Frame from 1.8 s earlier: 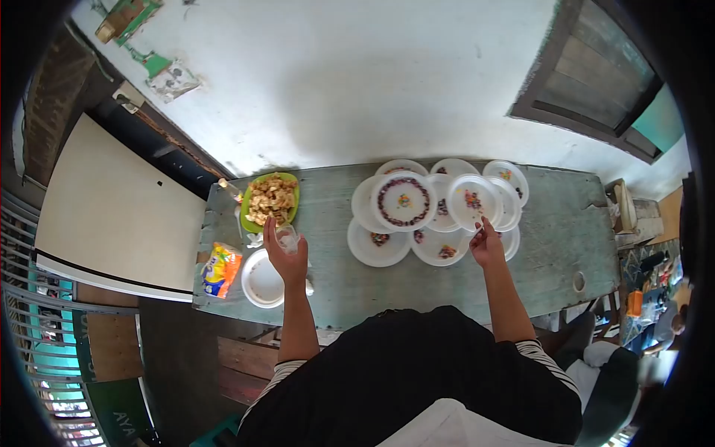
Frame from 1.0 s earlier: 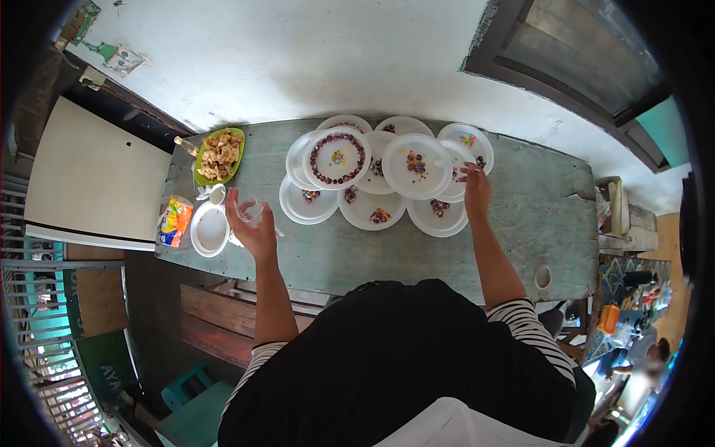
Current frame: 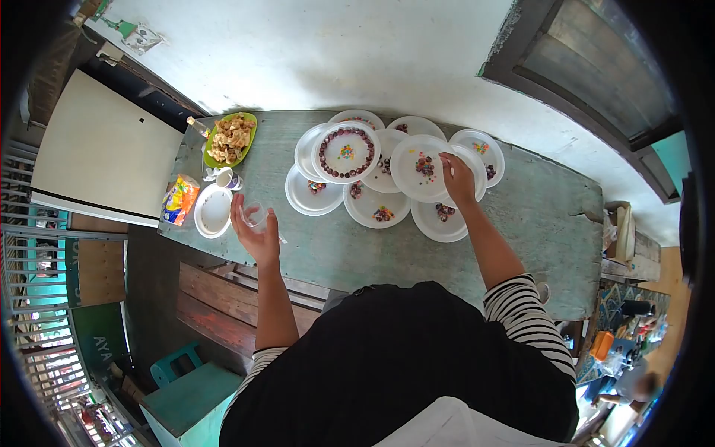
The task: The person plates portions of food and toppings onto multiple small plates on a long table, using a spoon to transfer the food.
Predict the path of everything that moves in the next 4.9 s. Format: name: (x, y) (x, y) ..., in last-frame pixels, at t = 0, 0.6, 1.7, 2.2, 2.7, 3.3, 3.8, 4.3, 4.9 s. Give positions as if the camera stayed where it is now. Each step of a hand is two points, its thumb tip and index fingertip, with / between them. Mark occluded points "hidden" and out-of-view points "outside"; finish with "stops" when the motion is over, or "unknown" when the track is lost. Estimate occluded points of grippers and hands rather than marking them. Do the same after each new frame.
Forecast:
small clear plastic bag of candies: (256, 217) (253, 214) (357, 226) (370, 237) (362, 225) (341, 220) (295, 212) (274, 219) (272, 219)
white plastic spoon: (433, 156) (454, 152) (391, 217) (390, 236) (404, 219) (456, 192) (469, 189) (454, 173) (465, 170)
left hand: (268, 212)/(242, 196) (268, 211)/(240, 193) (369, 236)/(364, 201) (378, 245)/(382, 211) (371, 239)/(370, 196) (356, 231)/(342, 188) (313, 218)/(288, 184) (294, 222)/(265, 191) (292, 222)/(264, 192)
right hand: (445, 160)/(443, 155) (472, 158)/(471, 153) (425, 208)/(414, 211) (393, 231)/(389, 235) (445, 215)/(433, 216) (498, 189)/(487, 188) (497, 188)/(489, 188) (478, 170)/(470, 171) (491, 166)/(484, 167)

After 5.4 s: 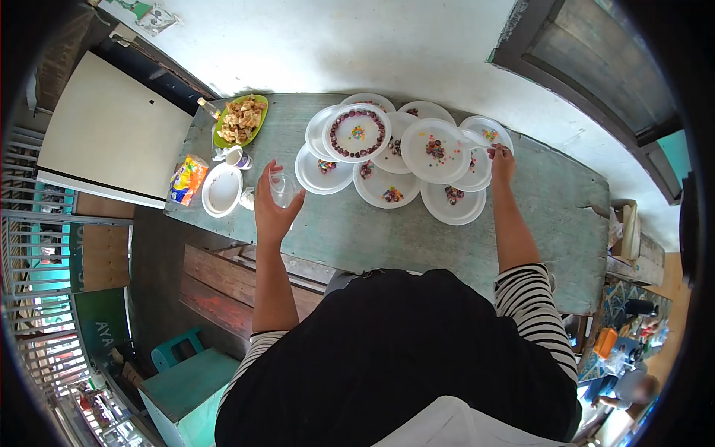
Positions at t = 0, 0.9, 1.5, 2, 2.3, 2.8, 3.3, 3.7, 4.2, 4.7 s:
small clear plastic bag of candies: (281, 188) (356, 196) (376, 204) (355, 191) (373, 204) (358, 191) (368, 189) (349, 183) (334, 185) (329, 187)
white plastic spoon: (474, 146) (375, 178) (394, 197) (393, 178) (388, 199) (391, 178) (403, 173) (435, 146) (453, 144) (454, 134)
left hand: (302, 193)/(273, 161) (369, 207)/(357, 164) (387, 214)/(388, 170) (365, 203)/(353, 161) (382, 211)/(384, 172) (369, 204)/(359, 159) (381, 205)/(369, 159) (362, 195)/(341, 157) (350, 198)/(325, 163) (342, 198)/(318, 163)
right hand: (499, 143)/(492, 145) (396, 164)/(393, 166) (394, 193)/(392, 196) (431, 167)/(421, 171) (388, 194)/(384, 195) (429, 163)/(420, 167) (438, 156)/(431, 160) (464, 140)/(456, 143) (478, 135)/(472, 140) (479, 126)/(473, 131)

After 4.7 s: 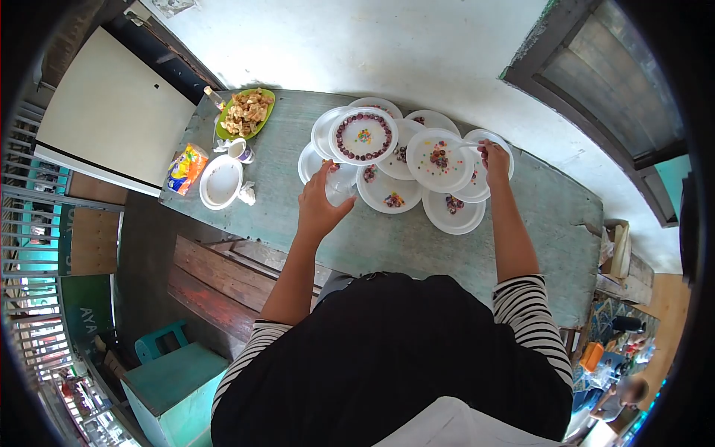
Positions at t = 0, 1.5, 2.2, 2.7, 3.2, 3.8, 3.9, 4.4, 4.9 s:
small clear plastic bag of candies: (338, 187) (213, 164) (219, 145) (219, 147) (262, 177) (268, 185) (266, 186) (258, 172) (247, 165)
white plastic spoon: (460, 145) (388, 129) (383, 131) (376, 126) (276, 170) (284, 187) (283, 186) (333, 167) (413, 171)
left hand: (350, 199)/(330, 161) (223, 170)/(207, 145) (228, 151)/(217, 127) (228, 154)/(217, 128) (261, 194)/(269, 158) (268, 204)/(280, 167) (268, 201)/(277, 165) (260, 191)/(260, 154) (252, 181)/(249, 145)
right hand: (485, 140)/(479, 144) (410, 127)/(405, 128) (404, 128)/(401, 131) (393, 130)/(393, 130) (298, 165)/(293, 169) (298, 181)/(294, 186) (309, 178)/(304, 183) (365, 173)/(358, 172) (431, 174)/(428, 174)

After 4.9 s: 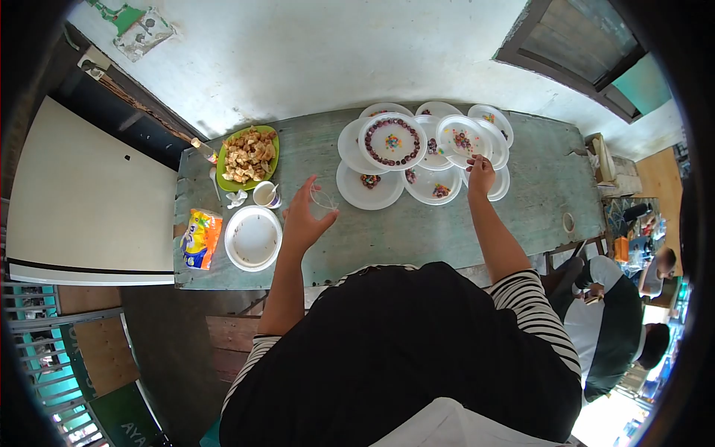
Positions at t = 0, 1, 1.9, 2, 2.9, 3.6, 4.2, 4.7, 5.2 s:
small clear plastic bag of candies: (322, 199) (314, 204) (344, 208) (344, 208) (219, 255) (231, 241) (200, 240) (196, 233) (202, 227)
white plastic spoon: (460, 158) (468, 154) (384, 178) (361, 195) (230, 252) (221, 245) (215, 241) (212, 233) (217, 229)
left hand: (336, 214)/(314, 176) (328, 216)/(303, 179) (352, 223)/(333, 183) (354, 223)/(335, 183) (206, 235)/(195, 240) (230, 229)/(228, 224) (196, 237)/(197, 235) (196, 230)/(197, 227) (199, 224)/(198, 222)
right hand: (478, 155)/(473, 156) (485, 159)/(477, 159) (419, 162)/(410, 166) (397, 174)/(390, 179) (380, 223)/(374, 213) (325, 227)/(320, 219) (214, 229)/(220, 223) (208, 226)/(214, 225) (216, 221)/(221, 220)

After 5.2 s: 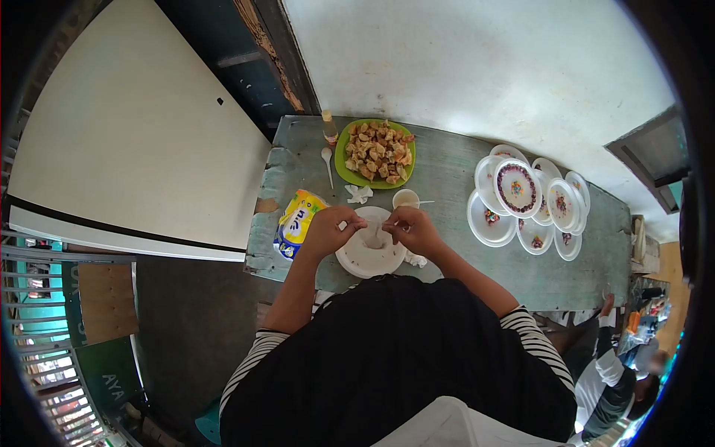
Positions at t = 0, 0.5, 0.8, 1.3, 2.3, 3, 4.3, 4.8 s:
small clear plastic bag of candies: (374, 234) (380, 239) (328, 194) (314, 182) (306, 185) stops
white plastic spoon: (375, 236) (379, 244) (328, 195) (314, 181) (306, 184) stops
empty white plate: (371, 244) (371, 244) (371, 244) (371, 244) (371, 243) (357, 219) (377, 211) (362, 201)
crumpled white tissue: (416, 259) (416, 259) (416, 259) (416, 259) (416, 259) (416, 259) (342, 191) (367, 176)
left hand: (364, 226)/(358, 222) (374, 233)/(372, 229) (318, 188)/(313, 184) (300, 187)/(287, 177) (355, 219)/(352, 207) (317, 199)/(327, 197) (327, 192)/(341, 185) (319, 196)/(324, 179)
right hand: (385, 229)/(389, 229) (389, 235)/(389, 231) (399, 226)/(400, 206) (417, 242)/(415, 230) (409, 243)/(413, 237) (400, 217)/(398, 218) (354, 190)/(347, 185) (379, 184)/(372, 185)

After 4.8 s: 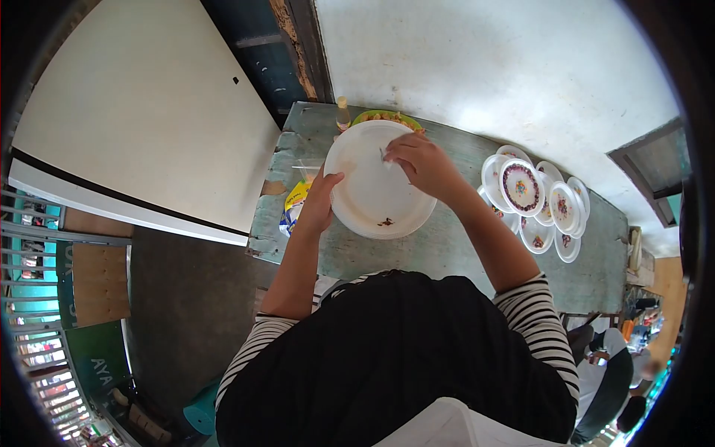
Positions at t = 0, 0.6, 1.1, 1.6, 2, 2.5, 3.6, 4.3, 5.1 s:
empty white plate: (381, 180) (371, 169) (381, 183) (381, 200) (358, 218) (368, 232) stops
crumpled white tissue: (388, 155) (380, 201) (374, 209) (368, 198) (390, 188) (404, 198) (482, 199) (527, 234) (551, 242)
crumpled white tissue: (367, 180) (367, 180) (367, 180) (367, 180) (367, 180) (367, 180) (440, 182) (497, 211) (514, 221)
left hand: (339, 171)/(343, 157) (337, 167)/(339, 154) (345, 157)/(355, 151) (355, 175)/(359, 167) (333, 196)/(334, 186) (341, 223)/(335, 216) (446, 191)/(444, 187) (501, 226)/(502, 214) (524, 228)/(519, 211)
right hand: (399, 163)/(393, 164) (390, 197)/(383, 193) (377, 216)/(370, 206) (372, 196)/(364, 190) (399, 187)/(387, 177) (415, 193)/(409, 190) (473, 192)/(462, 182) (515, 224)/(514, 215) (532, 244)/(534, 237)

